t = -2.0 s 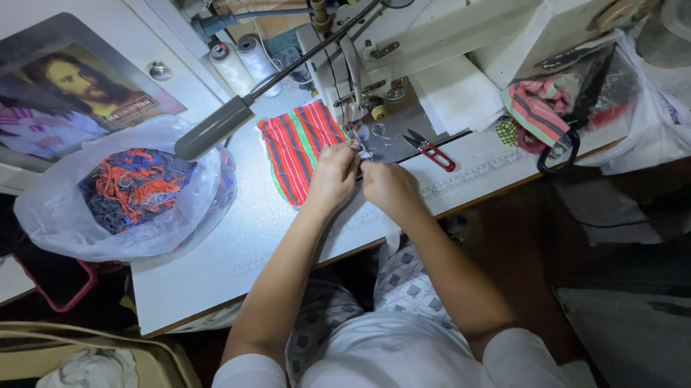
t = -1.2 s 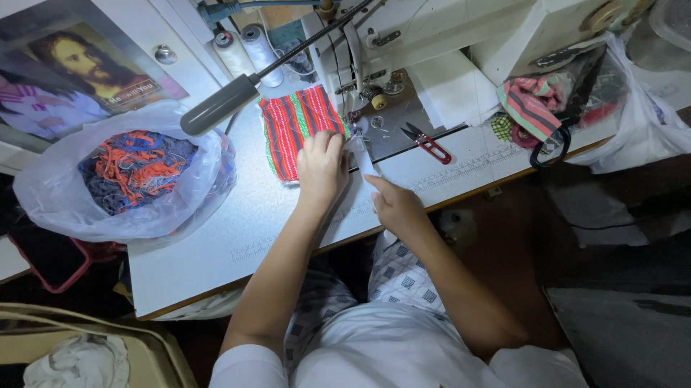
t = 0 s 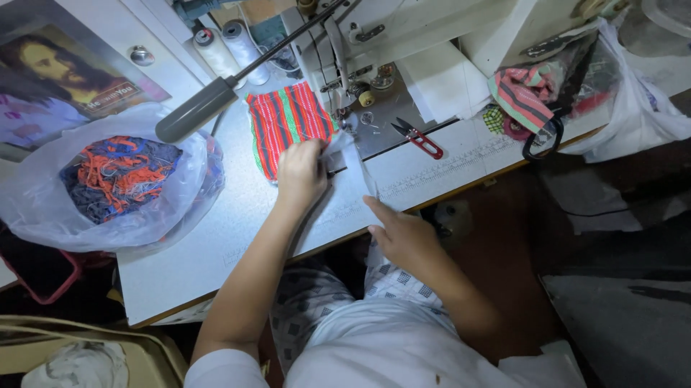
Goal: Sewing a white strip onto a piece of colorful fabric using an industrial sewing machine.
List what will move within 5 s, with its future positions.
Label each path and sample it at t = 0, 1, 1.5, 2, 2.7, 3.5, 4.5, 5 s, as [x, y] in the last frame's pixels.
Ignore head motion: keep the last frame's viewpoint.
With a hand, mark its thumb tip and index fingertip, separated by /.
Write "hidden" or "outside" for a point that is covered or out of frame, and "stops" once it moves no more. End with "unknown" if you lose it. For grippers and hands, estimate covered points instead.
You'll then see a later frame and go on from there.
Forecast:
white fabric strip: [360, 181] [368, 186] [368, 188] [367, 187] [369, 188] [369, 186] [357, 166] [350, 148]
left hand: [318, 162]/[324, 147] [320, 163]/[326, 147] [340, 162]/[338, 164] [335, 159]/[332, 169] [333, 164]/[334, 168] [332, 150]/[329, 148] [334, 151]/[335, 150] [327, 132]/[327, 133]
right hand: [372, 224]/[368, 199] [352, 136]/[351, 136] [358, 154]/[357, 143] [360, 150]/[357, 149] [362, 157]/[337, 146] [359, 141]/[363, 145] [358, 183]/[355, 164] [359, 175]/[357, 152]

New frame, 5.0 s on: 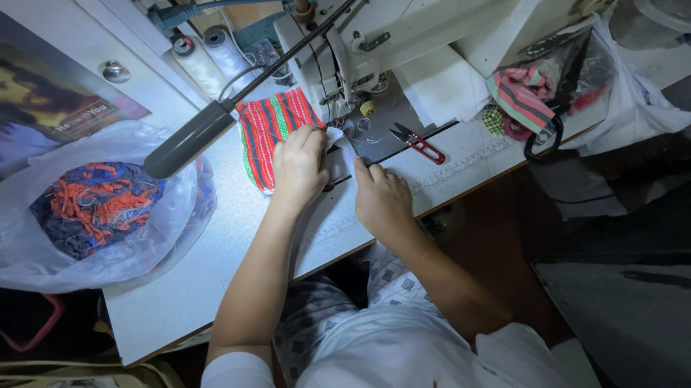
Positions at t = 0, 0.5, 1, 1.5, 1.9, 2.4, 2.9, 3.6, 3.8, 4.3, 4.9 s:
white fabric strip: [350, 160] [352, 169] [352, 181] [355, 181] [358, 188] [356, 190] [368, 210] [366, 202] stops
left hand: [325, 145]/[324, 146] [325, 148]/[325, 149] [326, 152]/[327, 151] [326, 154]/[331, 151] [334, 161]/[337, 162] [340, 163]/[338, 162] [338, 167]/[343, 162] [333, 165]/[339, 154] [335, 166]/[338, 151] [335, 166]/[339, 151] [340, 165]/[344, 157]
right hand: [360, 188]/[356, 164] [360, 201]/[346, 182] [371, 208]/[356, 196] [368, 211]/[354, 192] [363, 211]/[355, 194] [359, 219]/[352, 200] [385, 251]/[372, 223] [357, 146]/[350, 131] [354, 141]/[347, 136] [353, 145]/[347, 140] [348, 137]/[347, 136]

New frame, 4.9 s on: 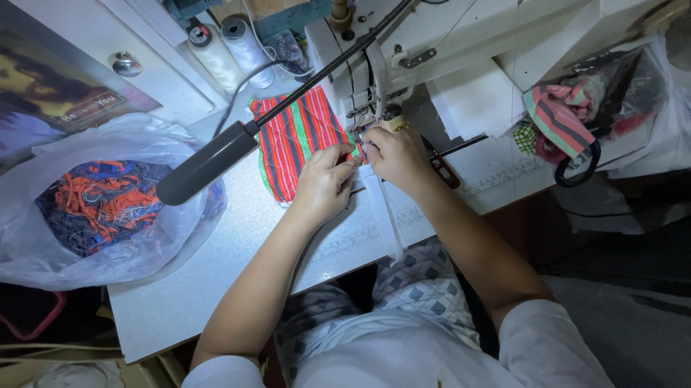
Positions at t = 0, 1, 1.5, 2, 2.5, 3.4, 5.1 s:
white fabric strip: [380, 211] [380, 213] [382, 215] [384, 217] [383, 216] [374, 195] [383, 220]
left hand: [356, 172]/[361, 163] [353, 174]/[357, 166] [353, 173]/[360, 166] [351, 184]/[353, 178] [355, 178]/[351, 177] [350, 167]/[351, 166] [380, 213]/[368, 209]
right hand: [367, 143]/[366, 142] [380, 161]/[364, 160] [373, 169]/[370, 162] [372, 174]/[373, 172] [369, 171]/[372, 170] [384, 227]/[378, 207] unknown

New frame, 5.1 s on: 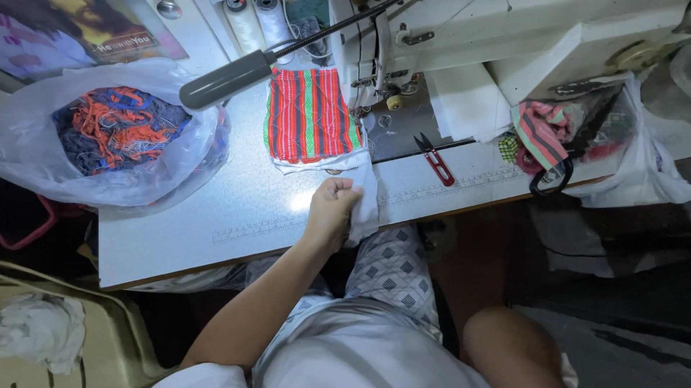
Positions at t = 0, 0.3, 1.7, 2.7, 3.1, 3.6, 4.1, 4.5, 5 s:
left hand: [363, 188]/[353, 186] [360, 199]/[348, 194] [350, 173]/[351, 155] [354, 160]/[340, 140] [349, 159]/[338, 141] [350, 155]/[345, 140] [351, 164]/[344, 140] [350, 168]/[349, 152] [352, 170]/[357, 156]

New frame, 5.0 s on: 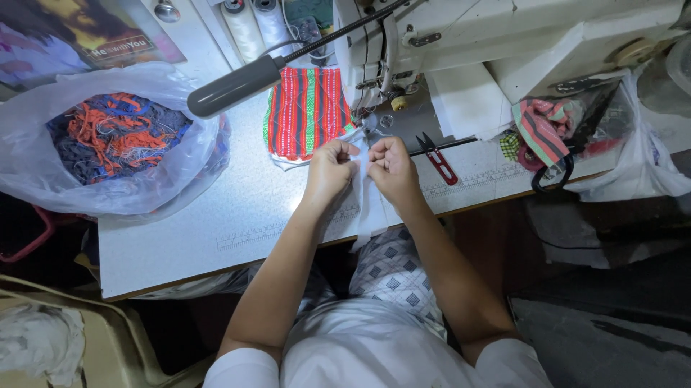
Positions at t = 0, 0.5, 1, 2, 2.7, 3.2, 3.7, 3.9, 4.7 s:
red striped fabric piece: [309, 115] [309, 115] [307, 114] [305, 108] [303, 94] [306, 106] stops
left hand: [354, 166]/[358, 152] [352, 168]/[360, 152] [346, 172]/[352, 162] [343, 142]/[342, 129] [342, 139]/[337, 125] [343, 140]/[347, 141] [348, 154]/[353, 158] [345, 148]/[351, 150] [352, 140]/[353, 138]
right hand: [372, 166]/[376, 151] [385, 159]/[380, 144] [369, 156]/[360, 158] [374, 166]/[361, 168] [378, 168]/[366, 170] [377, 172]/[367, 173] [379, 168]/[366, 165] [380, 167]/[365, 166] [379, 173]/[370, 172]

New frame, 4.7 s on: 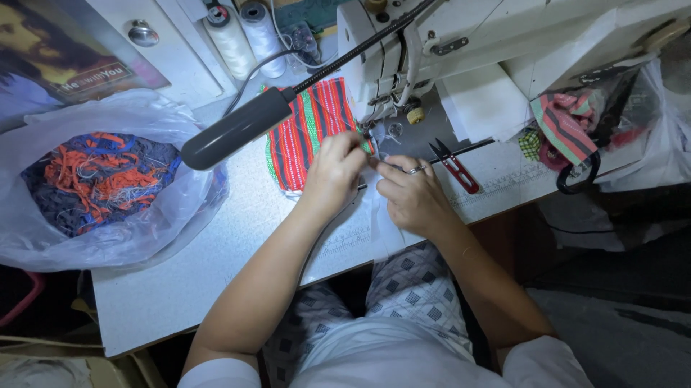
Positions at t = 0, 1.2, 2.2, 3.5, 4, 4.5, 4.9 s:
left hand: [363, 159]/[364, 157] [364, 178]/[365, 173] [368, 184]/[366, 169] [368, 171]/[367, 159] [363, 171]/[365, 155] [362, 161]/[363, 158] [361, 165]/[361, 161]
right hand: [396, 194]/[386, 194] [397, 197]/[381, 198] [386, 159]/[371, 151] [390, 151]/[376, 145] [392, 151]/[373, 150] [386, 154]/[375, 152] [381, 158]/[376, 153]

